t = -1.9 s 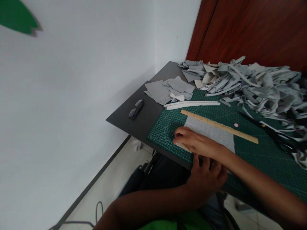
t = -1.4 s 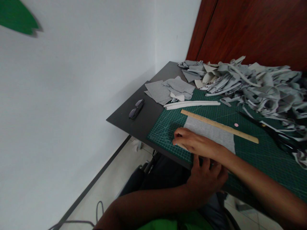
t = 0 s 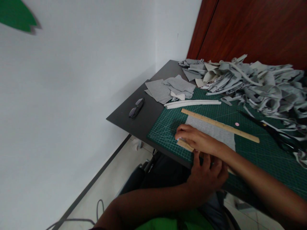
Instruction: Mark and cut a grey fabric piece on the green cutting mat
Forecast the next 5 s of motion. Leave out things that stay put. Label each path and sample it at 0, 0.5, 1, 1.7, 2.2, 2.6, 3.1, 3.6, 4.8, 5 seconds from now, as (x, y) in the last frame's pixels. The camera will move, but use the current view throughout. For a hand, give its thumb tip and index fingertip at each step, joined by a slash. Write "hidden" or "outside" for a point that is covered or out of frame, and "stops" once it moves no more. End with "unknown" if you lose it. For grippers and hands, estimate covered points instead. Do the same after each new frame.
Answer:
small blue tailor's chalk: (179, 139) (177, 142) (177, 141) (174, 147) (214, 167) (249, 155) (246, 158) (250, 153) (246, 158) (243, 159)
left hand: (220, 175)/(226, 164) (222, 179)/(225, 165) (220, 176)/(225, 165) (218, 171)/(220, 162) (221, 173)/(220, 159) (220, 185)/(222, 159) stops
right hand: (188, 139)/(175, 142) (186, 141)/(175, 145) (180, 141)/(174, 145) (180, 145)/(172, 149) (220, 170)/(212, 172) (251, 154)/(251, 156) (247, 157)/(242, 158) (251, 154)/(246, 152) (245, 160)/(242, 159) (240, 161)/(238, 160)

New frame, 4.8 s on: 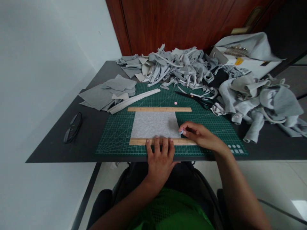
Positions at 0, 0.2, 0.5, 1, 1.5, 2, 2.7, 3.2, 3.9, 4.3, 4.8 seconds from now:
small blue tailor's chalk: (182, 132) (181, 134) (180, 133) (177, 135) (177, 136) hidden hidden hidden hidden hidden hidden
right hand: (181, 134)/(180, 134) (180, 136)/(179, 136) (178, 133)/(178, 138) (177, 134)/(180, 141) (176, 135)/(179, 142) (176, 135)/(178, 142) (176, 136)/(179, 142) (175, 138)/(180, 145) (175, 138)/(180, 144) (176, 136)/(180, 143) (177, 136)/(180, 141)

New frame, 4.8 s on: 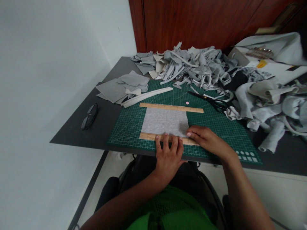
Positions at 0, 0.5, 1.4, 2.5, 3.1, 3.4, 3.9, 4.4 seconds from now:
small blue tailor's chalk: hidden hidden hidden hidden hidden (194, 125) (146, 172) (142, 157)
left hand: (185, 161)/(181, 139) (185, 161)/(181, 139) (185, 161)/(182, 139) (185, 160)/(181, 139) (185, 160)/(181, 139) (185, 160)/(181, 139) (185, 156)/(182, 141) (182, 150)/(181, 141)
right hand: (187, 134)/(189, 140) (186, 134)/(189, 141) (186, 134)/(188, 140) (187, 134)/(189, 141) (187, 133)/(188, 139) (193, 124)/(191, 128) (151, 179)/(144, 179) (119, 220)/(107, 226)

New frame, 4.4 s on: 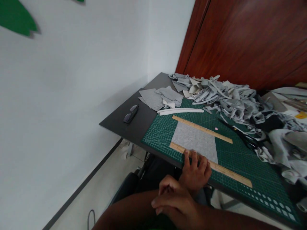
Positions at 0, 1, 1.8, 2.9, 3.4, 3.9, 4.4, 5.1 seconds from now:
small blue tailor's chalk: (179, 161) (170, 144) (171, 143) hidden hidden hidden hidden hidden
left hand: (207, 170)/(209, 160) (208, 174)/(209, 162) (208, 175)/(209, 162) (199, 169)/(201, 162) (205, 174)/(205, 159) (201, 175)/(206, 157) (196, 173)/(205, 159) (208, 129)/(208, 128)
right hand: (159, 209)/(150, 208) (178, 143)/(169, 148) (175, 143)/(169, 148) (198, 169)/(192, 164) (214, 170)/(208, 161) (213, 161)/(207, 159) (210, 165)/(205, 158) (208, 168)/(204, 158)

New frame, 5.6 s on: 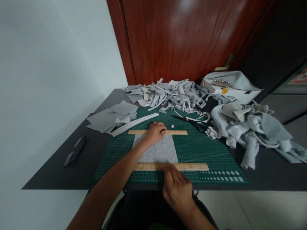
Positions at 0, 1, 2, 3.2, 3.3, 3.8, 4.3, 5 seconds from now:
left hand: (166, 131)/(167, 132) (168, 133)/(169, 135) (168, 134)/(170, 135) (169, 135)/(171, 137) (170, 135)/(171, 137) (170, 135)/(171, 137) (171, 135)/(172, 137) (169, 133)/(171, 135)

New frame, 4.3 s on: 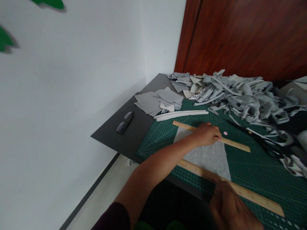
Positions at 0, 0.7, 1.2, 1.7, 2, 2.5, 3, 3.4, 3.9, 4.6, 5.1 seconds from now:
small blue tailor's chalk: hidden hidden hidden (250, 128) (245, 130) (234, 138) (230, 141) (229, 141) stops
left hand: (219, 139)/(219, 141) (217, 136)/(219, 139) stops
right hand: (218, 186)/(217, 179) (222, 186)/(215, 177) (230, 211)/(211, 196) (250, 127)/(247, 127) (246, 131)/(240, 131) (233, 138)/(230, 136) (229, 141)/(226, 140) (229, 142)/(227, 142) (228, 141)/(224, 142) stops

